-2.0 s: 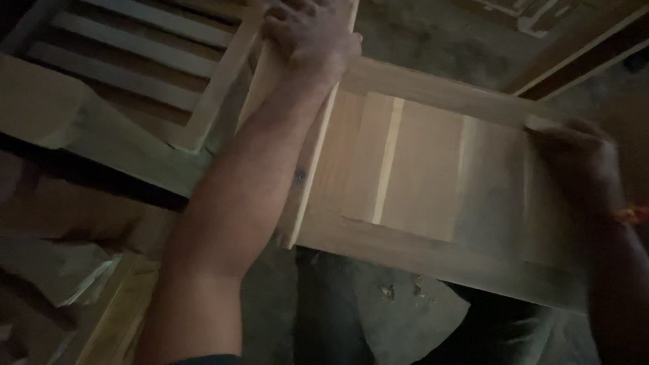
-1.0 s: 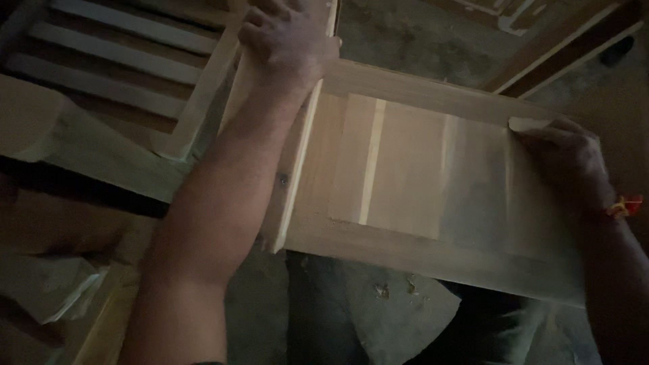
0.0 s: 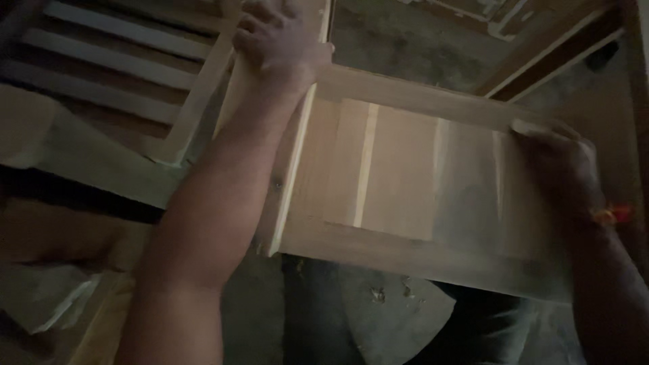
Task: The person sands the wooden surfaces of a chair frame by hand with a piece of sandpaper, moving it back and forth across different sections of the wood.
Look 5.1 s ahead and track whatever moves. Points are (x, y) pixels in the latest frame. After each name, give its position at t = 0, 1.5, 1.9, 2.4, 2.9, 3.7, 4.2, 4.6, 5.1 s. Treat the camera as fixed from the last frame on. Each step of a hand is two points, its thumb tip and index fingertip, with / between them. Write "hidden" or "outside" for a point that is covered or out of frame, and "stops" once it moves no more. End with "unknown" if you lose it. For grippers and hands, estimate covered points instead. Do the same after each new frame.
pale piece of sandpaper: (528, 129) (397, 102) (387, 99) (518, 127) (330, 82) (473, 116) (365, 94) (534, 135) (360, 81)
left hand: (327, 48)/outside (326, 45)/outside (328, 47)/outside (328, 45)/outside (330, 34)/outside (327, 40)/outside stops
right hand: (517, 138)/(518, 131) (402, 123)/(394, 114) (386, 116)/(378, 109) (511, 135)/(508, 131) (329, 97)/(321, 91) (476, 133)/(472, 124) (367, 109)/(359, 103) (528, 147)/(520, 138) (365, 101)/(355, 89)

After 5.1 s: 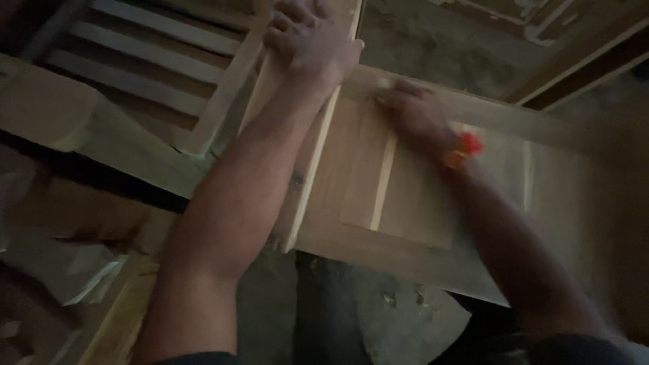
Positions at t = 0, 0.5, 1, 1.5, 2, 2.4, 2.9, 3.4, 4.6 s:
pale piece of sandpaper: (387, 86) (430, 86) (405, 80) (422, 77) (565, 120) (410, 78) (452, 87) (555, 120) (561, 128)
right hand: (391, 106)/(382, 93) (434, 93)/(433, 87) (408, 99)/(404, 93) (417, 84)/(411, 74) (542, 123)/(539, 109) (411, 96)/(405, 77) (453, 100)/(448, 87) (540, 135)/(533, 125) (567, 143)/(560, 133)

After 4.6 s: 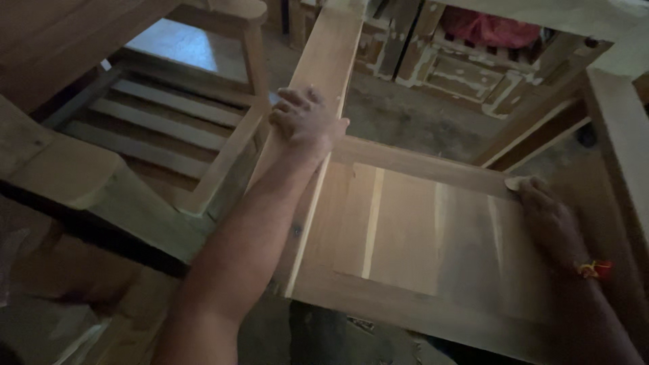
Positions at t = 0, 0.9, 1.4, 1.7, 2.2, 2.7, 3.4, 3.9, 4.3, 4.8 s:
pale piece of sandpaper: (517, 184) (416, 151) (493, 176) (395, 145) (402, 153) (477, 175) (396, 154) (525, 188) (400, 159) (506, 182)
right hand: (524, 196)/(518, 188) (382, 173)/(372, 162) (486, 194)/(484, 185) (392, 159)/(384, 153) (385, 168)/(375, 161) (486, 188)/(473, 183) (395, 168)/(390, 165) (524, 199)/(525, 199) (403, 168)/(397, 167) (509, 190)/(502, 186)

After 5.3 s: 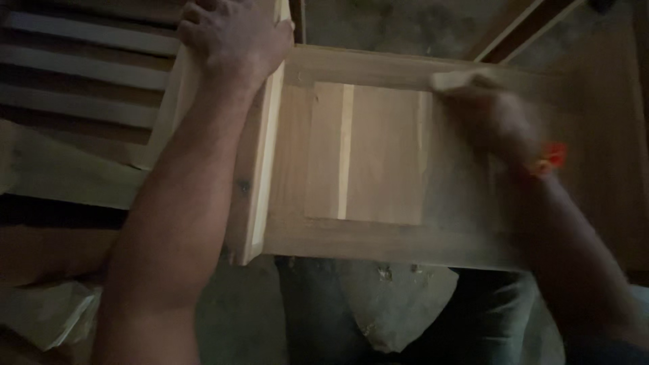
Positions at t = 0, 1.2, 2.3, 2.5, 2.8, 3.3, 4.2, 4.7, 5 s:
pale piece of sandpaper: (454, 81) (362, 99) (358, 71) (363, 107) (387, 102) (439, 76) (512, 95) (513, 124) (530, 123)
right hand: (454, 100)/(445, 92) (342, 112)/(337, 106) (345, 104)/(337, 94) (353, 123)/(342, 108) (368, 122)/(357, 105) (420, 116)/(412, 98) (484, 120)/(475, 109) (500, 134)/(498, 118) (519, 134)/(517, 123)

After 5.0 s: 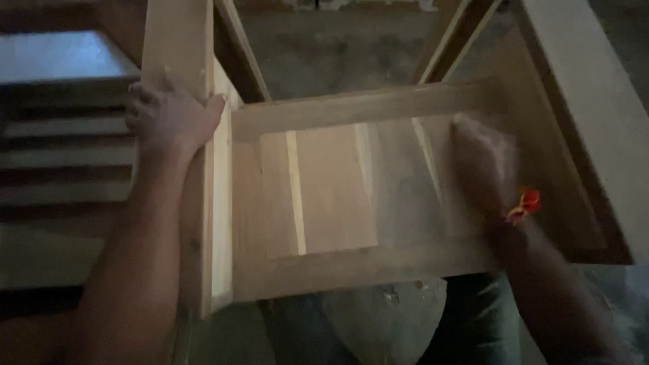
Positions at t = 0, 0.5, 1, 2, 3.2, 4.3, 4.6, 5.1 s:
pale piece of sandpaper: (461, 121) (481, 104) (497, 130) (432, 118) (469, 105) (297, 116) (299, 117) (304, 115)
left hand: (220, 96)/(157, 67) (215, 94)/(148, 66) (216, 95)/(153, 68) (220, 94)/(158, 68) (216, 94)/(156, 65) (214, 90)/(148, 60) (213, 89)/(144, 63) (217, 90)/(153, 66)
right hand: (454, 133)/(451, 123) (458, 119)/(454, 111) (464, 136)/(461, 128) (407, 120)/(406, 116) (445, 127)/(447, 122) (290, 129)/(298, 129) (295, 133)/(298, 129) (301, 131)/(305, 131)

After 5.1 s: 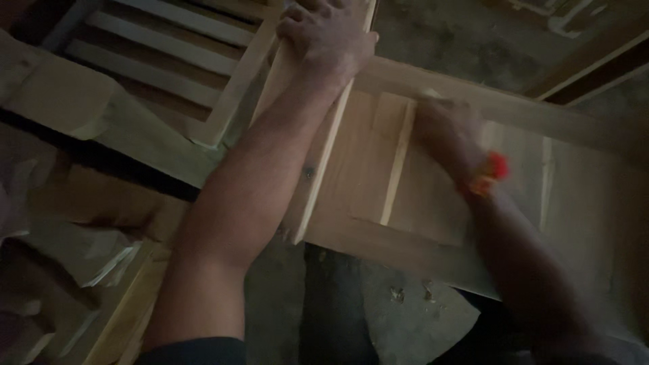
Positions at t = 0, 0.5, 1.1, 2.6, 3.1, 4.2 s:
pale piece of sandpaper: (433, 96) (457, 102) (385, 132) (363, 140) (364, 86) (360, 99)
right hand: (423, 111)/(424, 113) (440, 113)/(444, 112) (373, 138)/(376, 144) (362, 157)/(362, 152) (362, 128)/(350, 110) (371, 124)/(353, 114)

